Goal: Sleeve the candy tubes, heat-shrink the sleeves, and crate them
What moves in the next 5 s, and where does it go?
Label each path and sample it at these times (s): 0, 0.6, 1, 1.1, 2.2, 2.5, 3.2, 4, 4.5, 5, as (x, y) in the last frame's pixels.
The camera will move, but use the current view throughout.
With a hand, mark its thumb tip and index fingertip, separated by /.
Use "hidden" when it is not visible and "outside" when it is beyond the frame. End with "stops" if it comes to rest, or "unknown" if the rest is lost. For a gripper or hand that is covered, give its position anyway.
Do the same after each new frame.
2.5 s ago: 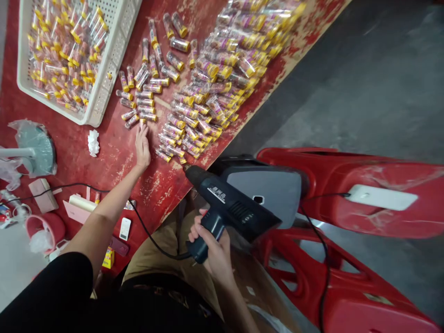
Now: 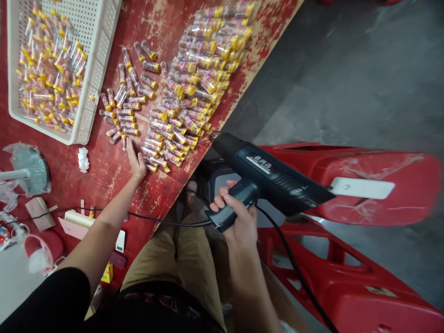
dark blue heat gun: (266, 174) (296, 138) (310, 112) (319, 104) (279, 57) (243, 100) (207, 169) (203, 178) (201, 190) (211, 187)
left hand: (140, 155)/(129, 139) (144, 155)/(131, 139) (132, 140)/(131, 127) (131, 132)/(133, 121) (98, 145)/(102, 143) (113, 152)/(114, 148) (118, 150)/(124, 143) (140, 123)/(155, 111) (135, 122)/(149, 111) (122, 135)/(134, 121)
right hand: (222, 197)/(229, 185) (238, 163)/(245, 154) (239, 135)/(248, 129) (242, 125)/(253, 121) (200, 104)/(218, 102) (182, 139)/(200, 135) (168, 196)/(182, 183) (170, 204)/(183, 191) (167, 215)/(181, 201) (173, 208)/(188, 195)

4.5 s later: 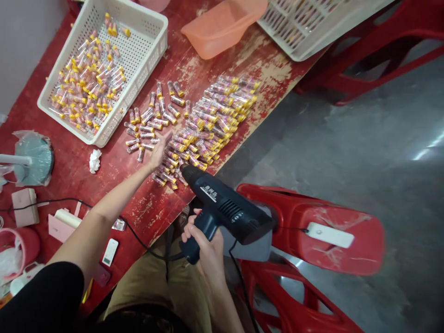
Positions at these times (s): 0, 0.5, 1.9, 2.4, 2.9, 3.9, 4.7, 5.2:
dark blue heat gun: (221, 205) (231, 204) (310, 130) (295, 117) (295, 120) (277, 188) (306, 148) (306, 132)
left hand: (162, 136)/(174, 130) (148, 143)/(158, 135) (150, 167)/(153, 156) (150, 168)/(153, 156) (150, 168)/(153, 156) (151, 164)/(153, 152) stops
right hand: (188, 223)/(197, 213) (194, 217)/(205, 209) (240, 135)/(256, 136) (232, 125)/(249, 128) (232, 131)/(249, 133) (237, 194)/(241, 191) (253, 150)/(262, 150) (249, 143)/(258, 143)

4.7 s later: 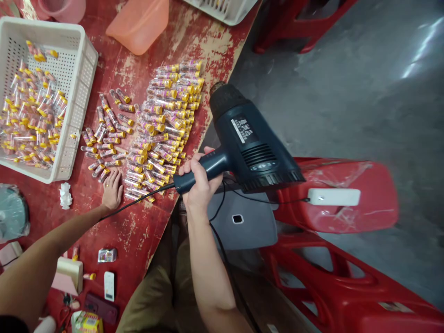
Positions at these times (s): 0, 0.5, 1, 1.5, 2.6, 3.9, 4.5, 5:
dark blue heat gun: (246, 142) (236, 127) (199, 212) (166, 239) (191, 183) (194, 159) (212, 165) (196, 171)
left hand: (122, 187)/(120, 172) (122, 187)/(120, 173) (123, 188)/(122, 174) (122, 189)/(123, 175) (121, 192)/(118, 180) (119, 159)/(118, 143) (159, 139)/(162, 117) (124, 135)/(131, 121)
right hand: (193, 160)/(207, 152) (185, 153)/(200, 147) (169, 233)/(179, 220) (144, 265)/(149, 258) (154, 220)/(168, 205) (155, 192)/(170, 179) (170, 196)/(187, 186) (159, 204)/(174, 192)

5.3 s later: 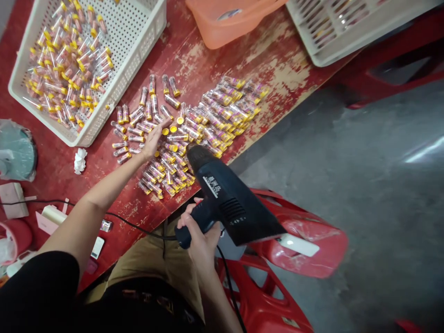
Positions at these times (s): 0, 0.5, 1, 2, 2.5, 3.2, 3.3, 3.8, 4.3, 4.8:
dark blue heat gun: (225, 199) (224, 193) (193, 177) (150, 173) (246, 207) (243, 203) (252, 203) (224, 173) (223, 147) (231, 165)
pile of yellow-capped candy tubes: (196, 136) (195, 136) (195, 133) (180, 136) (184, 141) (198, 137) (199, 136) (187, 137) (176, 139) (170, 142)
left hand: (161, 127)/(173, 120) (151, 126)/(165, 119) (128, 131)/(138, 118) (116, 158)/(124, 146) (178, 151)/(182, 129) (178, 151)/(189, 131) (169, 144)/(176, 124) (150, 138)/(153, 122) (142, 154)/(144, 139) (137, 157)/(139, 143)
right hand: (184, 212)/(196, 205) (183, 208)/(194, 203) (166, 199)/(172, 199) (144, 195)/(148, 180) (194, 212)/(214, 206) (200, 213)/(213, 204) (202, 213)/(214, 204) (184, 191)/(192, 187) (181, 172)/(194, 165) (187, 185)/(201, 182)

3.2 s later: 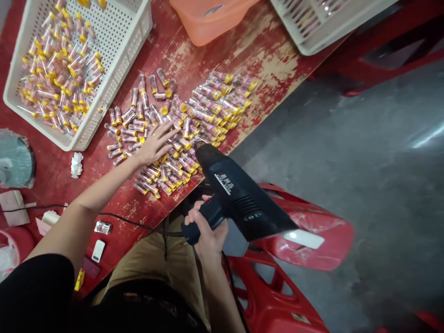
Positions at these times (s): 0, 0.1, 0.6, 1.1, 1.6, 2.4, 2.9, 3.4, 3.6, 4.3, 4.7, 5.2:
dark blue heat gun: (234, 196) (243, 195) (213, 167) (209, 141) (217, 159) (237, 181) (226, 206) (179, 229) (170, 233) (179, 238) (197, 234) (214, 234)
pile of yellow-capped candy tubes: (187, 133) (188, 133) (178, 135) (169, 138) (165, 140) (169, 136) (176, 135) (176, 132) (177, 132) (180, 133) (181, 130) (182, 130)
left hand: (171, 149)/(180, 129) (161, 143)/(166, 123) (142, 138)/(144, 122) (135, 154)/(136, 140) (130, 157)/(132, 144) (143, 159)/(147, 145) (146, 158)/(151, 145) (138, 165)/(142, 151) (135, 170)/(139, 156) (143, 180)/(140, 166) (153, 187)/(142, 165) (167, 186)/(171, 169)
right hand: (193, 208)/(206, 199) (195, 208)/(207, 199) (176, 188)/(184, 183) (171, 169)/(184, 161) (177, 181)/(192, 177) (190, 189)/(208, 184) (181, 212)/(196, 206) (157, 245)/(160, 239) (152, 249)/(156, 242) (157, 255)/(159, 248) (170, 250)/(177, 239) (181, 248)/(190, 239)

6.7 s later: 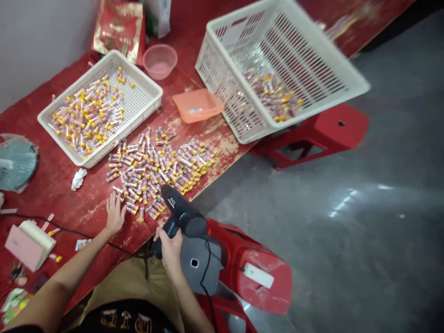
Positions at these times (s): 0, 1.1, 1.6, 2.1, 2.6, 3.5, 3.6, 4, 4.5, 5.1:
dark blue heat gun: (180, 213) (184, 242) (189, 227) (169, 232) (184, 225) (214, 236) (211, 231) (201, 227) (202, 229) (202, 231)
pile of yellow-capped candy tubes: (157, 169) (157, 169) (157, 169) (157, 169) (157, 169) (171, 166) (171, 164) (174, 167) stops
left hand: (127, 204)/(122, 192) (103, 208)/(91, 207) unknown
right hand: (159, 230)/(163, 229) (155, 260)/(169, 246) (157, 245)/(169, 236) (152, 250)/(161, 240) (154, 243)/(161, 242) (180, 239)/(192, 238) (180, 236)/(191, 235) (176, 238)/(185, 233) (180, 236)/(188, 232) (177, 240)/(184, 235)

